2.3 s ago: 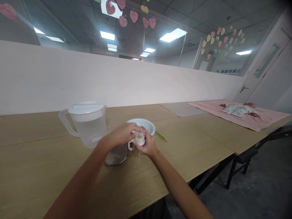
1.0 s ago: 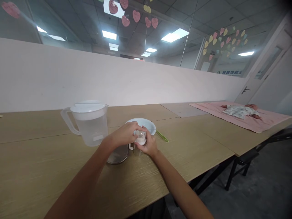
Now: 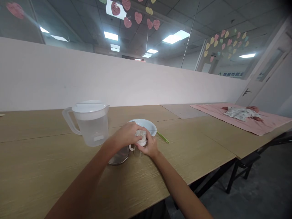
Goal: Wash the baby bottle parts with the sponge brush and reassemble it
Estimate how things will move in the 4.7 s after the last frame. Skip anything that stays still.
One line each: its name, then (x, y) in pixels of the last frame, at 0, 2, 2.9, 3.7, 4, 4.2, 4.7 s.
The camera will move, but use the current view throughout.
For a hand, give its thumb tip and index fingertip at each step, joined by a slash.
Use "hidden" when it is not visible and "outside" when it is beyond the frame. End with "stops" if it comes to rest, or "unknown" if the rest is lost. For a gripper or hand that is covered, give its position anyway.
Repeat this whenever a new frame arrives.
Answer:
clear dome bottle cap: (142, 135) (141, 135) (143, 136) (135, 128) hidden hidden hidden
left hand: (140, 136)/(146, 133) (140, 141)/(145, 128) (138, 140)/(143, 139) (131, 131)/(139, 127) (134, 137)/(143, 130) (134, 140)/(142, 134) (139, 140)/(146, 131)
right hand: (136, 143)/(144, 128) (136, 144)/(143, 128) (139, 143)/(142, 139) (136, 142)/(141, 138) stops

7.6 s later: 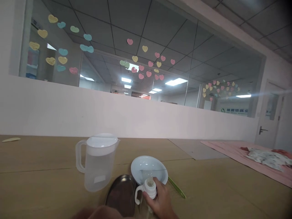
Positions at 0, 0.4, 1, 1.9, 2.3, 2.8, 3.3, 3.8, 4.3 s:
clear baby bottle with white handles: (146, 204) (150, 204) (156, 205) stops
white screw collar ring: (150, 189) (151, 189) (153, 189) (154, 188) (151, 177) (152, 163) (151, 157) (149, 155) (148, 155)
silicone bottle nipple: (150, 181) hidden hidden hidden hidden (149, 158) (147, 153) (144, 152) (143, 153)
thin straw with white weight: hidden hidden hidden hidden (152, 198) (155, 178) (156, 172) stops
right hand: (146, 191)/(149, 181) (147, 190)/(151, 185) (145, 190)/(150, 185) (145, 190)/(149, 182) (145, 191)/(150, 183) (146, 193)/(149, 184) (155, 185)/(152, 179) (159, 178)/(160, 178) (164, 173)/(166, 175)

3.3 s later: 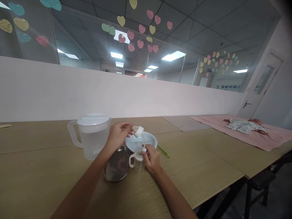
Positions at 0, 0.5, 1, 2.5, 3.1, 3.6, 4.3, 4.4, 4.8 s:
white screw collar ring: (139, 131) (137, 130) (136, 130) (132, 126) (133, 127) (134, 130) (153, 147) (154, 147) (154, 150)
silicone bottle nipple: (135, 128) (133, 127) (132, 129) (128, 126) (129, 127) (130, 128) (150, 146) (151, 146) (152, 148)
thin straw with white weight: (144, 143) (144, 141) (146, 142) (150, 140) (148, 141) (145, 142) hidden hidden hidden
left hand: (135, 124)/(134, 128) (133, 123)/(132, 126) (131, 124)/(132, 127) (127, 122)/(127, 122) (129, 122)/(128, 123) (130, 124)/(130, 125) (151, 146)/(155, 145) (152, 147)/(155, 143) (152, 147)/(155, 147)
right hand: (143, 152)/(141, 148) (147, 147)/(149, 147) (151, 143)/(154, 144) (157, 140)/(159, 142) (156, 143)/(155, 141) (152, 146)/(148, 144) (149, 149)/(153, 141) (149, 149)/(153, 141) (149, 154)/(156, 143)

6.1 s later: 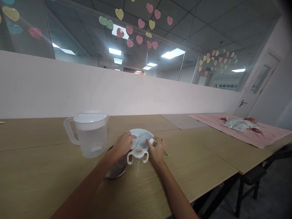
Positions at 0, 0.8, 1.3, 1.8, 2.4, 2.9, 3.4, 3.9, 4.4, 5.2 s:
white screw collar ring: (151, 141) (142, 143) stops
translucent lidded water pitcher: (92, 134) (92, 134) (94, 133) (106, 130) (113, 127) (115, 127) (116, 126) (116, 128) (117, 134) (117, 133)
left hand: (131, 140)/(136, 138) (83, 112)/(73, 114) (84, 114)/(79, 113) (119, 128)/(104, 109) (130, 139)/(126, 113) (130, 143)/(130, 117) (131, 142)/(131, 116) (130, 141)/(126, 112) (130, 152)/(135, 120) (129, 150)/(133, 119)
right hand: (148, 140)/(152, 138) (149, 142)/(149, 144) stops

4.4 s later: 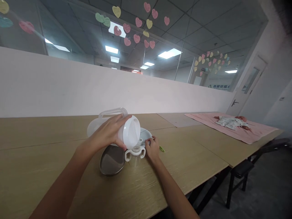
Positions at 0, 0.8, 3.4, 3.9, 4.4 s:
translucent lidded water pitcher: (115, 131) (115, 130) (95, 131) stops
green-handled yellow sponge brush: (162, 149) (162, 149) (153, 137) (155, 135) (153, 134)
left hand: (128, 149)/(132, 118) (127, 147)/(130, 116) (100, 118)/(75, 115) (141, 135)/(141, 133) (138, 143)/(137, 147)
right hand: (147, 140)/(146, 142) (147, 141)/(146, 142) (156, 146)/(154, 142) (157, 142)/(158, 139) (156, 141)/(156, 139)

